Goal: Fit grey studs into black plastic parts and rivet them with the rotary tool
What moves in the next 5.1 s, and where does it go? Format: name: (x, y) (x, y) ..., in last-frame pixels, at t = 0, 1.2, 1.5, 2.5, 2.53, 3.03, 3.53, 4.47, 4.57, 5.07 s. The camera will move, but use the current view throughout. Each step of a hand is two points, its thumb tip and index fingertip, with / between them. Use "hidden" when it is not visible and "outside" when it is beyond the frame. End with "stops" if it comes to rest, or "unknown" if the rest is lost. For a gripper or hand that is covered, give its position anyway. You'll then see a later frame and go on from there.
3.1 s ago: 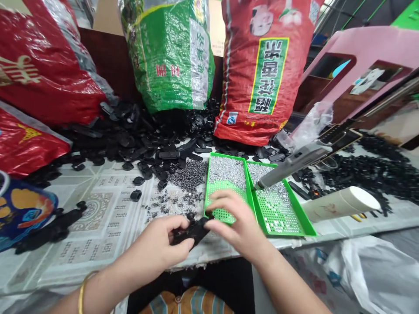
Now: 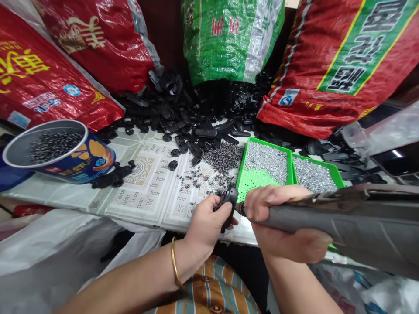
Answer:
grey rotary tool: (347, 222) (374, 208) (372, 210) (341, 201) (341, 201) (338, 228) (357, 249) (368, 187) (413, 209) (376, 209)
long black plastic part: (227, 206) (222, 220) (223, 222) (226, 222) (226, 222) (227, 219) (219, 208) (257, 192) (245, 188) (240, 193)
left hand: (233, 204)/(228, 209) (231, 204)/(223, 205) (232, 208)/(224, 208) (233, 213)/(227, 209) (233, 213)/(227, 209) (236, 215)/(232, 212) (229, 202)/(225, 199) (243, 211)/(239, 209) (236, 206)/(234, 208) (234, 204)/(229, 206)
right hand: (324, 237)/(277, 204) (343, 206)/(314, 187) (340, 206)/(313, 188) (383, 210)/(303, 178) (383, 212)/(303, 179) (360, 239)/(294, 212) (403, 254)/(356, 206) (299, 184)/(306, 172) (354, 196)/(337, 179) (362, 210)/(324, 189)

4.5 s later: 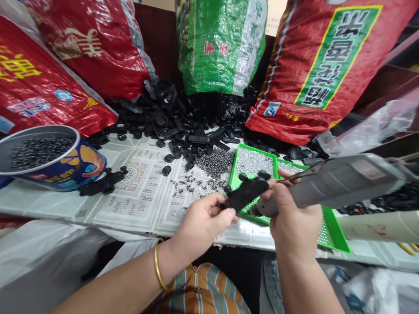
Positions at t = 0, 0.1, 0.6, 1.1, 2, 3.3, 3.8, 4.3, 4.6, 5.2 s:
grey rotary tool: (331, 185) (361, 201) (337, 204) (370, 216) (334, 214) (312, 191) (313, 183) stops
long black plastic part: (246, 193) (235, 190) (231, 195) (230, 201) (228, 210) hidden hidden (207, 201) (179, 214) (165, 197)
left hand: (233, 211)/(231, 210) (228, 207)/(226, 209) (225, 205)/(221, 208) unknown
right hand: (280, 184)/(286, 174) (321, 192)/(310, 179) (329, 204)/(301, 189) (389, 218)/(325, 190) (376, 227)/(296, 199) (326, 194)/(315, 189) (289, 213)/(287, 199) (215, 190)/(216, 179) (189, 190)/(186, 182) (192, 170)/(191, 163)

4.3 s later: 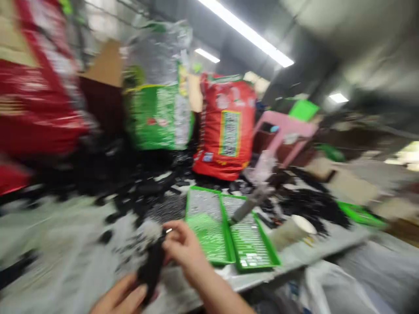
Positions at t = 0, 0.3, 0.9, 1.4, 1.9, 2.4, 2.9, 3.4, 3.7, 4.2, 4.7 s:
long black plastic part: (152, 264) (114, 299) (95, 280) (115, 271) (116, 275) (121, 273) (123, 269) (124, 277) (121, 277) (120, 279) (118, 284)
round black plastic cap: (135, 222) (135, 222) (139, 223) (129, 259) (135, 261) (135, 263) (138, 260) (144, 261) (140, 263) (139, 269) (136, 275)
left hand: (149, 258)/(153, 255) (113, 283)/(125, 281) (92, 268)/(106, 261) (117, 261)/(124, 248) (125, 262)/(128, 253) (119, 263)/(128, 253) (122, 263)/(129, 251) (130, 268)/(132, 257) (129, 267)/(133, 260) (130, 272)/(130, 264) (122, 269)/(129, 265)
right hand: (158, 248)/(163, 233) (131, 257)/(129, 247) (138, 228)/(138, 220) (133, 265)/(124, 253) (135, 270)/(131, 252) (136, 270)/(134, 252) (136, 268)/(141, 252) (137, 270)/(147, 258) (137, 273)/(137, 256) (138, 278)/(131, 257) (138, 281)/(129, 265)

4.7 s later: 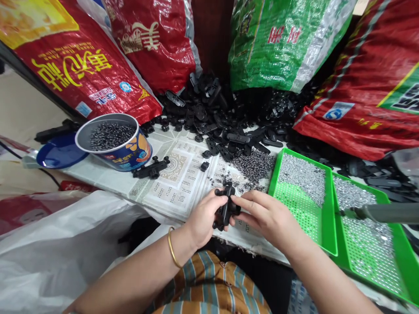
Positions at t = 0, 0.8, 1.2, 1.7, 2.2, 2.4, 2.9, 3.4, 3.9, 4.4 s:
grey rotary tool: (388, 213) (388, 213) (388, 213) outside outside outside outside hidden hidden hidden
long black plastic part: (225, 207) (230, 211) (244, 212) (283, 235) (295, 243) (296, 241) (294, 238) (293, 237) stops
round black plastic cap: (235, 208) (240, 207) (254, 212) (286, 235) (297, 240) (298, 239) (297, 237) (302, 237) stops
left hand: (228, 197)/(231, 197) (235, 201)/(237, 202) (255, 211)/(251, 209) (293, 233)/(284, 232) (301, 235)/(299, 244) (302, 234)/(300, 242) (301, 233)/(295, 240) (305, 233)/(295, 241) stops
right hand: (239, 214)/(233, 198) (237, 212)/(241, 205) (249, 219)/(252, 209) outside outside outside outside unknown

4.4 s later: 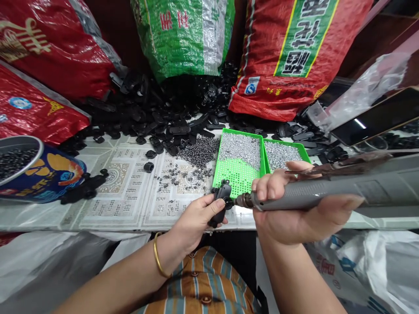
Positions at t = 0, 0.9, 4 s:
left hand: (227, 199)/(225, 206) (226, 200)/(224, 207) (214, 87)/(211, 92)
right hand: (362, 191)/(295, 168) (349, 202)/(289, 171) unknown

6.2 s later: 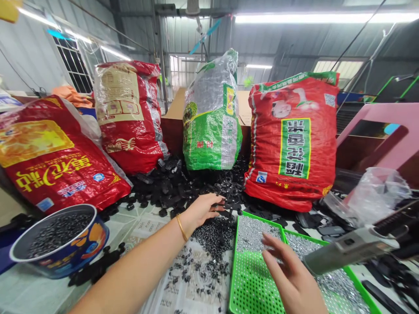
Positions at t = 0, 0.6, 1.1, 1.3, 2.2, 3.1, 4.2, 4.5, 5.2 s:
black plastic part with wheels: (220, 204) (225, 217) (225, 235) (191, 243) (151, 303) (149, 306) (169, 293) (169, 293) (168, 302)
left hand: (222, 199)/(225, 201) (217, 204)/(221, 207) (219, 218)/(218, 222) (204, 240)/(199, 247) (153, 282)/(152, 279) (152, 287)/(153, 284) (178, 275)/(175, 269) (178, 277)/(174, 271) (177, 283)/(173, 277)
right hand: (259, 244)/(259, 227) (236, 212)/(232, 218) (234, 238)/(229, 244) (215, 268)/(224, 245) (201, 262)/(198, 261) (195, 265)/(193, 264) (186, 274)/(188, 268) (186, 273)/(188, 269) (180, 280)/(183, 286)

